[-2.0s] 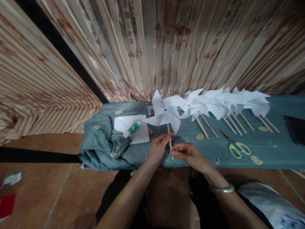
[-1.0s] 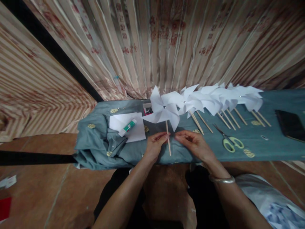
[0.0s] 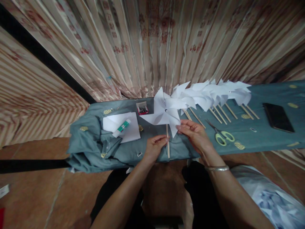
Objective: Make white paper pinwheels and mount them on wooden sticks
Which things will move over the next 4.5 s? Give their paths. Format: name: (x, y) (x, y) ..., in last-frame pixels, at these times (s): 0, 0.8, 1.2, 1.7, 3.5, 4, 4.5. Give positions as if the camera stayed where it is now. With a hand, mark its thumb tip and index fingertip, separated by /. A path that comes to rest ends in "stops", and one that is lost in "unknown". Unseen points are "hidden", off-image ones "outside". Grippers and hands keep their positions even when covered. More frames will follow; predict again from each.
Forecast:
white paper pinwheel on a wooden stick: (166, 113) (166, 113) (173, 116) (169, 115) (166, 114) (174, 117) (171, 116)
left hand: (171, 138)/(169, 137) (171, 139)/(170, 139) (174, 142)/(172, 141) (172, 140)/(170, 138) (170, 141)/(168, 139) (174, 146)/(172, 143) (172, 143)/(169, 141)
right hand: (176, 127)/(177, 123) (176, 129)/(178, 129) (194, 117)/(195, 112) (188, 121)/(190, 118) (189, 125)/(189, 128) (190, 119)/(191, 116) (186, 121)/(187, 122)

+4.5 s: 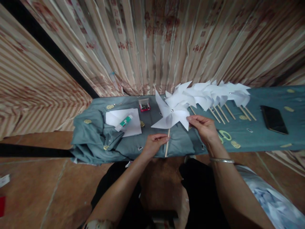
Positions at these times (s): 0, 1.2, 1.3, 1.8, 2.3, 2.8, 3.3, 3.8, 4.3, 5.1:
white paper pinwheel on a wooden stick: (172, 113) (169, 112) (169, 112) (170, 112) (172, 113) (172, 113) (169, 112) stops
right hand: (186, 118)/(187, 119) (175, 125)/(177, 129) (173, 126)/(176, 130) (169, 130)/(171, 133) (195, 115)/(196, 114) (189, 117)/(190, 117) (185, 120)/(186, 122) (179, 122)/(180, 126) (176, 124)/(177, 130) (169, 129)/(171, 133)

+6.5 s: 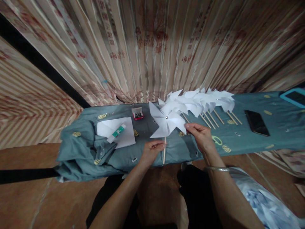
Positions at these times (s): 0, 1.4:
white paper pinwheel on a wooden stick: (166, 120) (168, 113)
left hand: (168, 145)/(166, 144) (170, 137)/(169, 136)
right hand: (185, 126)/(185, 127) (176, 127)/(176, 131)

